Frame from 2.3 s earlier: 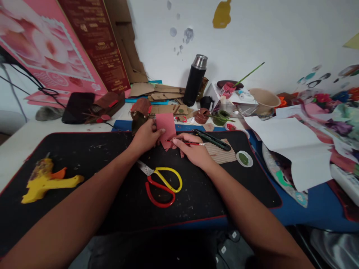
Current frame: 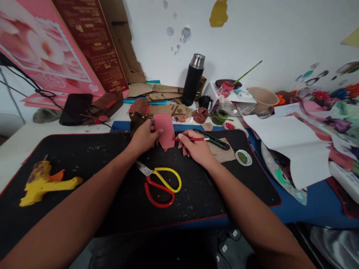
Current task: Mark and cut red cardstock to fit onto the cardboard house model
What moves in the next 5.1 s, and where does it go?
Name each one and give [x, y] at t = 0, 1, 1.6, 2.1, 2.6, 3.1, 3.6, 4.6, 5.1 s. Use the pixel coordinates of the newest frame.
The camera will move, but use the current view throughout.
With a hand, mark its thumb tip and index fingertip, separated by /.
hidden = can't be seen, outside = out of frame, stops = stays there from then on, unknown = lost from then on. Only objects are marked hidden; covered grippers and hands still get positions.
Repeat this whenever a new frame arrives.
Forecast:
right hand: [177, 134]/[179, 141] [180, 131]/[181, 138] [180, 131]/[181, 138] [179, 133]/[180, 141] [178, 133]/[180, 140] [178, 134]/[180, 141] [177, 134]/[178, 141] [171, 140]/[170, 142] [171, 139]/[169, 143]

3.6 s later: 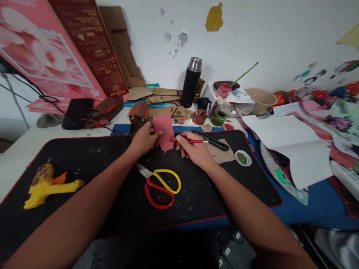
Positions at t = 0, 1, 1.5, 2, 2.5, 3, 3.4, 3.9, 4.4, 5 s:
red pencil: [189, 141] [187, 144] [187, 144] [187, 143] [192, 140] [195, 137] [195, 138] [193, 139] stops
right hand: [176, 135]/[177, 143] [170, 142]/[169, 144] [171, 141]/[169, 145] [170, 141]/[169, 145] [178, 134]/[177, 140] [183, 129]/[183, 137] [182, 131]/[182, 139] [180, 133]/[180, 141] [178, 135]/[179, 142] [178, 135]/[179, 143]

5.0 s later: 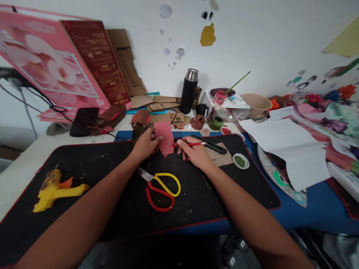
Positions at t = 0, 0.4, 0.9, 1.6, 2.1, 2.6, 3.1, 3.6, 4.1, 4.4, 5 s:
red cardstock piece: [164, 138] [164, 137] [163, 137] [161, 138] [165, 146] stops
red pencil: [189, 144] [192, 143] [190, 144] [191, 143] [193, 142] [197, 141] [212, 135] [212, 132] [210, 135] [207, 136] [205, 136]
clear plastic ruler: [206, 179] [206, 179] [206, 179] [206, 179] [206, 179] [206, 179] [206, 179] [199, 158] [194, 169] [191, 156] [162, 159]
left hand: [163, 137]/[162, 132] [162, 136]/[161, 131] [160, 136]/[160, 130] [159, 136]/[155, 125] [163, 143]/[158, 134] [124, 123]/[123, 114] [156, 163]/[159, 159] [206, 177]/[211, 177] [200, 187]/[204, 181] [209, 182]/[207, 182] [189, 191]/[195, 191]
right hand: [177, 140]/[179, 147] [180, 137]/[180, 144] [178, 138]/[178, 146] [179, 137]/[179, 144] [182, 135]/[181, 142] [184, 133]/[183, 142] [201, 123]/[197, 133] [203, 121]/[198, 132] [201, 124]/[197, 134] [199, 126]/[195, 135] [195, 127]/[194, 137]

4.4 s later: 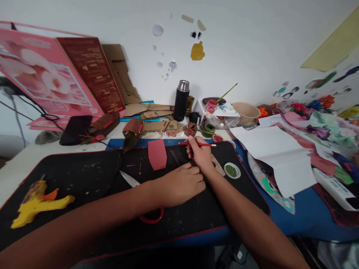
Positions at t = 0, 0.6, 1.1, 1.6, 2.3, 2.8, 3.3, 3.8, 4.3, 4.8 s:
red pencil: [197, 144] [195, 144] [187, 147] [178, 146] [178, 151] [178, 152] [176, 154] [179, 152] stops
clear plastic ruler: [181, 164] [151, 169] [153, 184] [151, 180] [149, 174] [148, 173] [146, 171] [147, 171] [154, 184] [142, 186]
scissors with red and yellow handles: [147, 209] [147, 209] [147, 209] [147, 209] [147, 209] [147, 209] [147, 209] [147, 209] [144, 189] [129, 195]
left hand: [199, 191]/[197, 191] [179, 201]/[185, 201] [150, 174]/[157, 175] [153, 166]/[153, 168] [149, 164]/[154, 159] [148, 164]/[153, 160] [149, 164]/[152, 161] [150, 171]/[155, 164] [146, 185]/[154, 183] [130, 183]/[139, 186]
right hand: [188, 135]/[186, 144] [185, 136]/[185, 145] [176, 140]/[177, 149] [164, 140]/[166, 150] [165, 144]/[166, 154] [165, 146]/[165, 156] [163, 149]/[164, 157] [166, 145]/[167, 155] stops

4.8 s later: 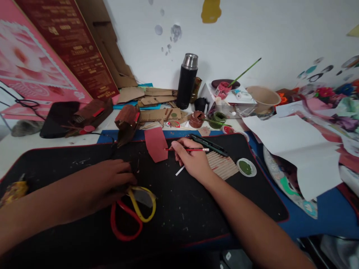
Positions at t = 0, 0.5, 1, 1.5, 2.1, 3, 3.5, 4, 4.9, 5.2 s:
clear plastic ruler: [140, 194] [167, 183] [164, 174] stops
left hand: [127, 185]/[138, 187] [158, 175]/[172, 175] [153, 180]/[167, 176] [152, 179]/[165, 177] [154, 177]/[166, 176] [156, 176]/[166, 175] stops
right hand: [171, 142]/[171, 151] [177, 136]/[177, 148] [174, 138]/[174, 150] [173, 140]/[173, 150] [171, 141]/[173, 154] [170, 142]/[167, 149] [169, 144]/[166, 150] [170, 142]/[169, 153] [168, 144]/[169, 156] [168, 145]/[170, 158]

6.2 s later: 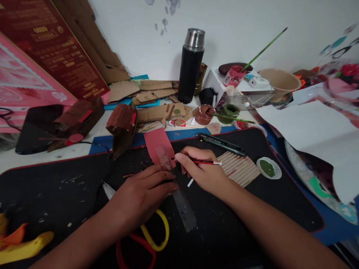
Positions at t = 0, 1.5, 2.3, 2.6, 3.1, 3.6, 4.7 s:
red cardstock piece: [159, 148] [159, 148] [150, 155] [158, 154] [160, 154] [157, 153] [157, 151]
red pencil: [197, 161] [201, 162] [194, 162] [188, 165] [191, 159] stops
clear plastic ruler: [177, 189] [175, 189] [172, 193] [175, 195] [161, 192] [158, 202] [158, 195]
left hand: [168, 188]/[176, 188] [160, 188]/[173, 184] [153, 192]/[168, 184] [158, 195]/[172, 188] [141, 199]/[160, 190] [139, 209]/[159, 199] [141, 207]/[158, 198]
right hand: [176, 154]/[180, 168] [178, 156]/[174, 160] [175, 159]/[167, 153] [169, 163]/[161, 156] [172, 157]/[166, 154] stops

